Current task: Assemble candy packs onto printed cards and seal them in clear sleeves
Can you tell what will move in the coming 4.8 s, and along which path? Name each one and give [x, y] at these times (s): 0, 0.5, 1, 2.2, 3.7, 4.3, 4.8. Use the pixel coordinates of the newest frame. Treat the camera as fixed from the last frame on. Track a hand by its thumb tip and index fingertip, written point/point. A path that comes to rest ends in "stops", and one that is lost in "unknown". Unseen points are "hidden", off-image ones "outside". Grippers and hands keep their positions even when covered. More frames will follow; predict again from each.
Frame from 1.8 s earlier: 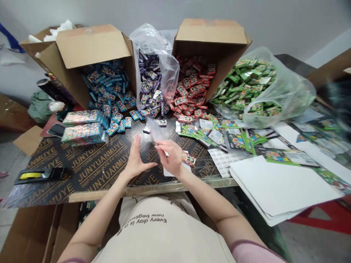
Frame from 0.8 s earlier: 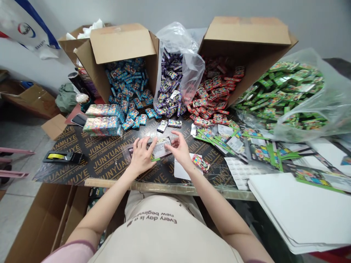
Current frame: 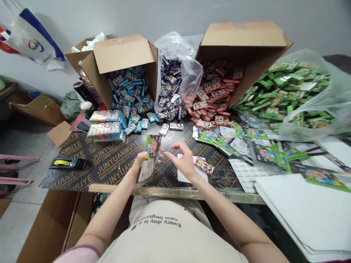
printed card in clear sleeve: [149, 158] [155, 167] [159, 165] [167, 160] [167, 168] [166, 172] [162, 169]
left hand: [147, 151]/[160, 148] [160, 166]/[165, 159] [160, 159]/[162, 158] [164, 156]/[165, 151] [162, 150]/[162, 148] [164, 159]/[164, 158] [154, 156]/[155, 156]
right hand: [163, 154]/[168, 152] [162, 167]/[159, 154] [162, 154]/[162, 150] [169, 151]/[169, 148] [171, 148]/[170, 148] [169, 155]/[168, 157] [165, 152]/[160, 151]

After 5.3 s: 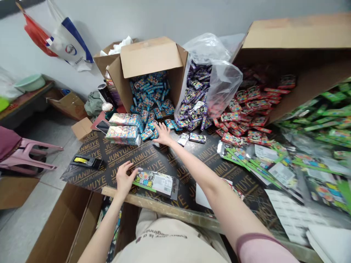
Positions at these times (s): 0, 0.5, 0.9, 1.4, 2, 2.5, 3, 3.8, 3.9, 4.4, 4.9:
printed card in clear sleeve: [155, 182] [151, 175] [152, 171] [156, 174] [155, 169] [148, 172] [149, 172] [160, 170] [158, 170] [156, 172] [153, 174]
blue candy pack: [155, 134] [177, 159] [178, 172] [179, 175] hidden hidden hidden hidden hidden hidden hidden
purple candy pack with white back: [183, 139] [183, 139] [183, 139] [183, 139] [183, 141] [171, 160] [179, 165] hidden hidden hidden hidden
left hand: [138, 170]/[136, 165] [166, 184]/[171, 166] [169, 180]/[170, 156] [170, 186]/[169, 155] [170, 180]/[168, 153] [170, 159]/[173, 162] [165, 182]/[164, 158] [169, 178]/[167, 152] [169, 178]/[168, 154] [183, 171]/[178, 160] [179, 171]/[175, 166]
right hand: [155, 141]/[154, 125] [175, 168]/[179, 145] [179, 182]/[177, 163] [181, 187]/[175, 164] [180, 151]/[184, 136] [172, 173]/[180, 143] [178, 175]/[181, 155] [185, 166]/[185, 153] [203, 152]/[206, 140] [192, 157]/[187, 164] [183, 175]/[186, 155]

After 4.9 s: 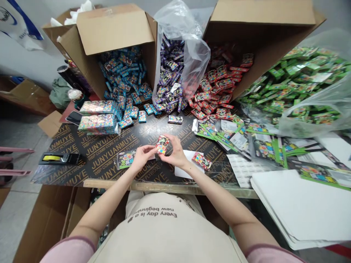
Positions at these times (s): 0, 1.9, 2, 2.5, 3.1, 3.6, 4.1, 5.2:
printed card in clear sleeve: [134, 158] [143, 157] [142, 156] [138, 160] [144, 157] [162, 159] [164, 166] [166, 168]
green candy pack: hidden hidden [246, 105] [166, 150] [167, 155] [163, 140] hidden hidden
left hand: [158, 151]/[155, 147] [153, 160]/[152, 146] [153, 160]/[152, 146] [167, 146]/[167, 149] [152, 167]/[150, 142] [158, 145]/[157, 139] [160, 146]/[159, 142] [164, 151]/[163, 152]

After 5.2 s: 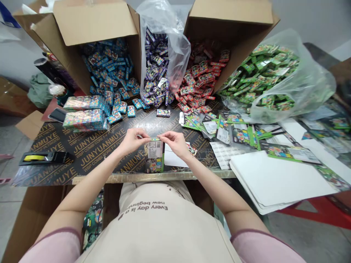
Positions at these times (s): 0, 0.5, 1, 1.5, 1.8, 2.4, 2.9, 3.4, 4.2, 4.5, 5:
printed card in clear sleeve: [155, 155] [156, 155] [156, 157] [155, 157] [156, 157] [155, 157] [154, 159] [141, 151] [148, 148] [154, 156] [155, 158]
left hand: [152, 139]/[151, 140] [156, 142]/[155, 142] [156, 142]/[158, 143] [155, 143]/[161, 142] [155, 143]/[161, 141] [152, 143]/[154, 144] [154, 145]/[151, 146] [138, 145]/[139, 132] [147, 138]/[145, 130] [152, 143]/[151, 138] [152, 144]/[149, 145]
right hand: [160, 137]/[159, 137] [164, 139]/[160, 140] [171, 142]/[171, 143] [173, 142]/[171, 142] [172, 143]/[170, 144] [167, 130]/[170, 132] [150, 144]/[155, 142] [168, 141]/[167, 137] [170, 140]/[169, 140] [162, 135]/[164, 125] [161, 141]/[162, 134]

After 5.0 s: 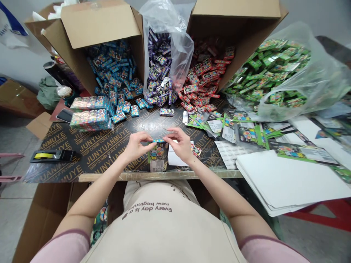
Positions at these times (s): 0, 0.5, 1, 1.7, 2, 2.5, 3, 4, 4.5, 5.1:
printed card in clear sleeve: [159, 156] [159, 156] [157, 157] [87, 119] [88, 114] stops
small white label sheet: [178, 156] [178, 156] [178, 156] [178, 156] [178, 156] [184, 153] [180, 145] [175, 134] [171, 144] [175, 150]
red candy pack: [195, 150] [195, 150] [195, 150] [195, 150] [191, 147] [196, 145] [211, 148] [211, 148] [211, 148] [206, 143]
left hand: [156, 142]/[153, 143] [155, 143]/[159, 144] [158, 144]/[153, 145] [97, 123]/[100, 114] [99, 123]/[98, 112] [174, 149]/[173, 140] [172, 155]/[174, 157] [167, 145]/[161, 139] [162, 140]/[159, 140] [168, 144]/[163, 145]
right hand: [165, 139]/[165, 132] [163, 133]/[166, 135] [153, 141]/[159, 141] [168, 135]/[168, 132] [184, 139]/[184, 133] [192, 148]/[193, 139] [195, 141]/[187, 135] [181, 143]/[180, 135] [180, 141]/[181, 142] [197, 143]/[199, 138]

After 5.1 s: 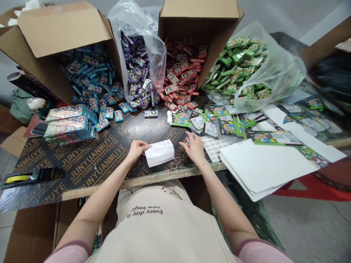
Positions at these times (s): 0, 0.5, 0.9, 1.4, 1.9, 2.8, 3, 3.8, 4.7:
small white label sheet: [160, 153] [178, 155] stops
red candy pack: [188, 142] [182, 149] [186, 150] stops
printed card in clear sleeve: [196, 122] [196, 122] [198, 122] [149, 129] [136, 153] [133, 159] [130, 156] [129, 150] [127, 158]
left hand: [153, 147]/[148, 148] [171, 147]/[171, 149] [159, 145]/[157, 141] [136, 127]/[153, 129] [137, 146]/[149, 146] [136, 152]/[142, 149] [131, 149]/[138, 147] [119, 139]/[131, 136] [130, 162]/[133, 160]
right hand: [181, 142]/[182, 136] [180, 150]/[182, 143] [188, 123]/[192, 118] [157, 152]/[148, 147] [139, 134]/[143, 128] [135, 146]/[132, 132] [135, 137]/[138, 121] [130, 136]/[136, 125] [135, 146]/[137, 145]

